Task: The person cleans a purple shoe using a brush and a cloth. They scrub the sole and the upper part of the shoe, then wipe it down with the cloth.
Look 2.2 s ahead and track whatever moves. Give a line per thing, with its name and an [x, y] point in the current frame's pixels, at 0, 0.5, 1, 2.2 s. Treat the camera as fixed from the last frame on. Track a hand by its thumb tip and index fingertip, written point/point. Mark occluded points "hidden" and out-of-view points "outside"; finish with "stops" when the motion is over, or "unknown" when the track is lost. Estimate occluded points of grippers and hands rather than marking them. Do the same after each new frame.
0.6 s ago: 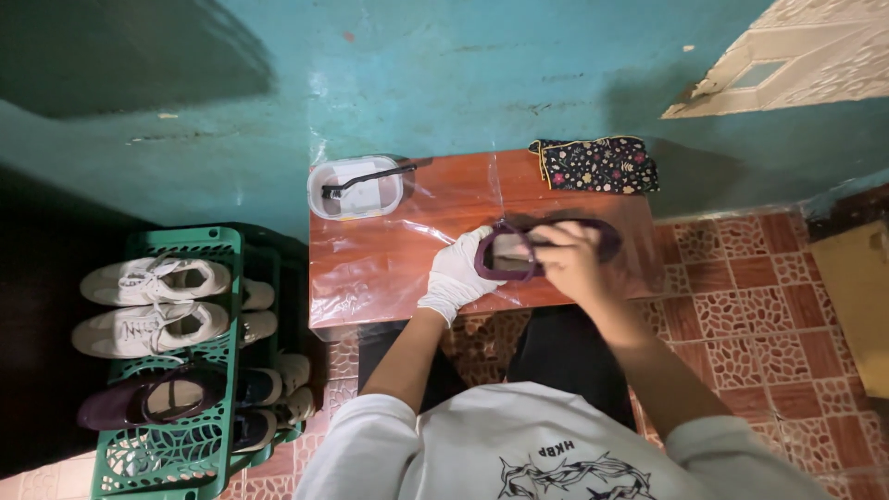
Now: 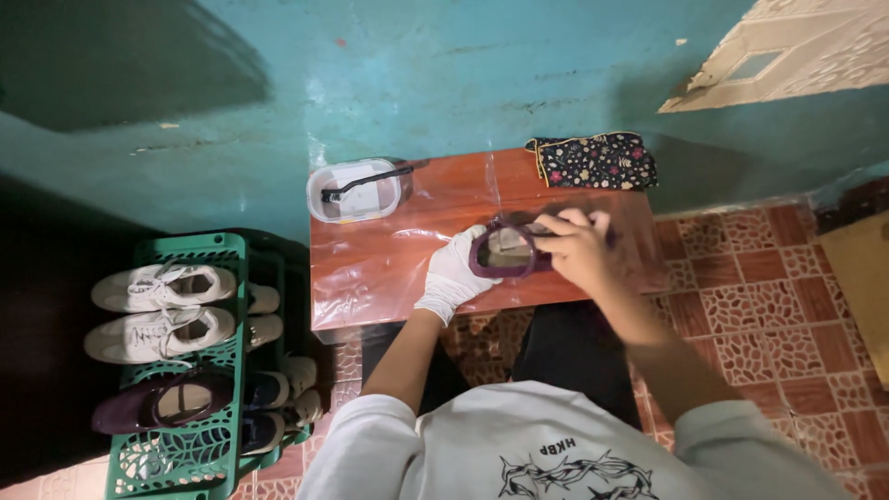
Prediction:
small shoe brush: [576, 228] [545, 242] [581, 225] [575, 223]
right hand: [554, 245]/[536, 245] [522, 257]/[511, 263] [554, 244]/[532, 240] [547, 243]/[525, 236]

